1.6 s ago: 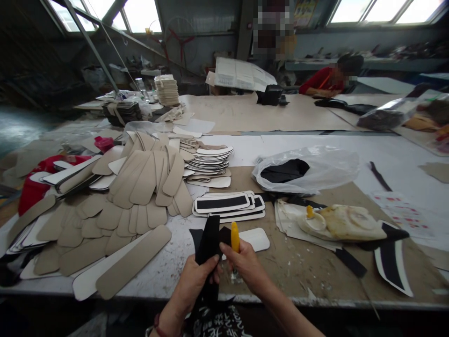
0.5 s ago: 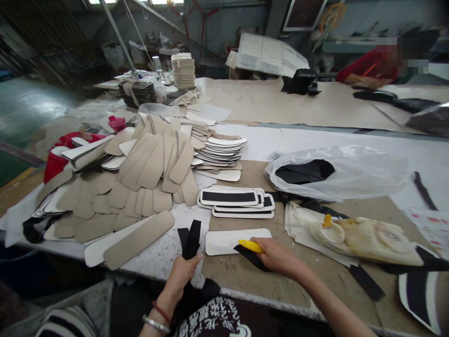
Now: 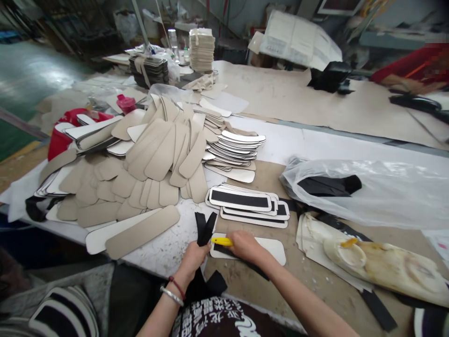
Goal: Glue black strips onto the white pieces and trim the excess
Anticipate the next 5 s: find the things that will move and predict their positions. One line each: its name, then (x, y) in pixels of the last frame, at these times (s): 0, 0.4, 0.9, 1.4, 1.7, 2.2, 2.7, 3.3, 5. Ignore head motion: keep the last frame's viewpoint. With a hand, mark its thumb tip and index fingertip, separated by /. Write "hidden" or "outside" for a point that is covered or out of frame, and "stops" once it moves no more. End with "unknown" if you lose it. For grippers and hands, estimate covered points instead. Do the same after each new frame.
yellow-handled glue brush: (224, 242) (222, 239) (220, 240) (241, 245) (276, 243) (274, 240) (275, 240) (307, 246) (297, 208)
black strip: (240, 256) (240, 256) (239, 256) (237, 252) (242, 247) (240, 246) (239, 245) (241, 244) (249, 196)
white rounded piece: (248, 249) (248, 249) (248, 249) (248, 249) (248, 249) (248, 249) (248, 249) (248, 246) (250, 197)
right hand: (227, 246)/(228, 244) (224, 245)/(226, 242) (223, 245)/(224, 241) (246, 253)/(248, 248) (274, 248)/(273, 247) (273, 246)/(273, 244) (273, 246)/(273, 244) (301, 245)/(297, 248) (291, 207)/(290, 214)

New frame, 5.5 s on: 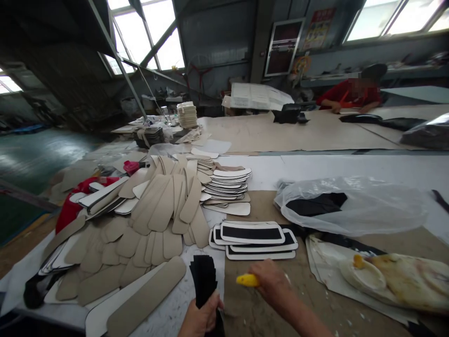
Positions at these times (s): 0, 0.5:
yellow-handled glue brush: (249, 280) (228, 306)
bundle of black strips: (204, 281) (204, 292)
left hand: (217, 292)/(221, 309) (217, 311)/(218, 332)
right hand: (252, 276)/(251, 278) (225, 289)/(228, 295)

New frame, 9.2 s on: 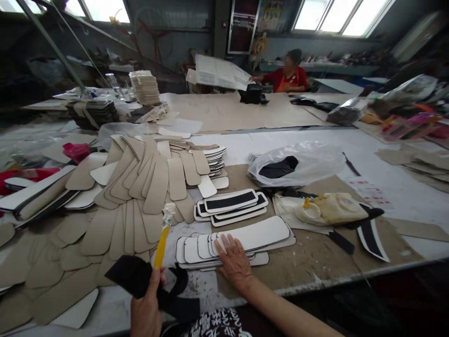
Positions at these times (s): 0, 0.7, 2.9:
yellow-handled glue brush: (162, 243) (188, 229) (216, 233)
bundle of black strips: (140, 281) (168, 251) (201, 255)
stack of white and beige pieces: (235, 245) (231, 246) (247, 256)
white rounded piece: (249, 236) (245, 241) (248, 257)
left hand: (160, 267)/(162, 270) (181, 246)/(182, 245) (216, 252)/(214, 255)
right hand: (218, 266)/(215, 243) (273, 231)/(274, 220) (274, 234)/(270, 230)

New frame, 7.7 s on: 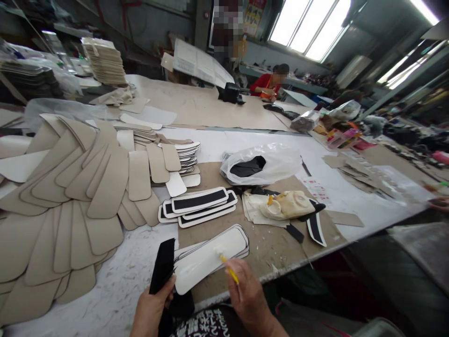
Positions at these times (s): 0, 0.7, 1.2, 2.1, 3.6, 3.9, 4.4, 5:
yellow-handled glue brush: (231, 271) (168, 276) (248, 273) (247, 243) (250, 238) (252, 244) (253, 252) (258, 252)
bundle of black strips: (163, 269) (124, 290) (139, 300) (164, 265) (163, 266) (161, 267) (162, 278) (140, 285)
black strip: hidden (158, 277) (203, 279) (210, 256) (210, 256) (211, 256) (209, 258) (203, 264)
white rounded piece: (210, 258) (210, 258) (210, 258) (210, 258) (210, 258) (211, 256) (208, 260) (203, 267)
left hand: (175, 276)/(169, 294) (146, 304)/(157, 312) (162, 306)/(158, 331) (183, 268)/(176, 276) (183, 270)/(174, 283) (183, 269)/(173, 278) (175, 278)/(171, 280) (164, 288)/(160, 292)
right hand: (232, 275)/(225, 262) (148, 285)/(159, 293) (234, 256)/(236, 257) (239, 240)/(243, 247) (243, 236)/(246, 239) (247, 242)/(246, 239) (248, 248)/(246, 244) (245, 242)/(249, 249)

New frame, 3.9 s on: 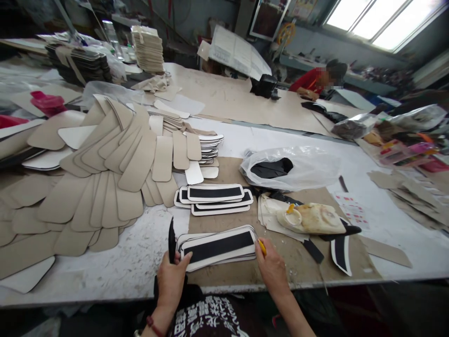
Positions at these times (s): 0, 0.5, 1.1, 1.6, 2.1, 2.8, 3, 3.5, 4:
yellow-handled glue brush: (262, 248) (263, 256) (269, 258) (265, 257) (265, 242) (264, 223) (262, 211) (283, 216) (247, 232)
bundle of black strips: (172, 244) (172, 254) (153, 254) (159, 248) (154, 248) (173, 195) (184, 179) (152, 221) (173, 240)
black strip: (218, 247) (215, 249) (209, 253) (212, 251) (212, 251) (216, 206) (218, 193) stops
white rounded piece: (219, 248) (216, 251) (210, 256) (213, 254) (213, 253) (217, 206) (219, 193) stops
left hand: (190, 252)/(181, 257) (183, 257)/(178, 258) (172, 263)/(168, 265) (179, 257)/(173, 264) (180, 256)/(176, 253) (190, 200)/(183, 210) (194, 185)/(188, 196) (166, 232)/(155, 243) (185, 250)/(179, 247)
right hand: (258, 244)/(257, 241) (258, 251)/(256, 247) (256, 244)/(258, 252) (253, 242)/(253, 250) unknown

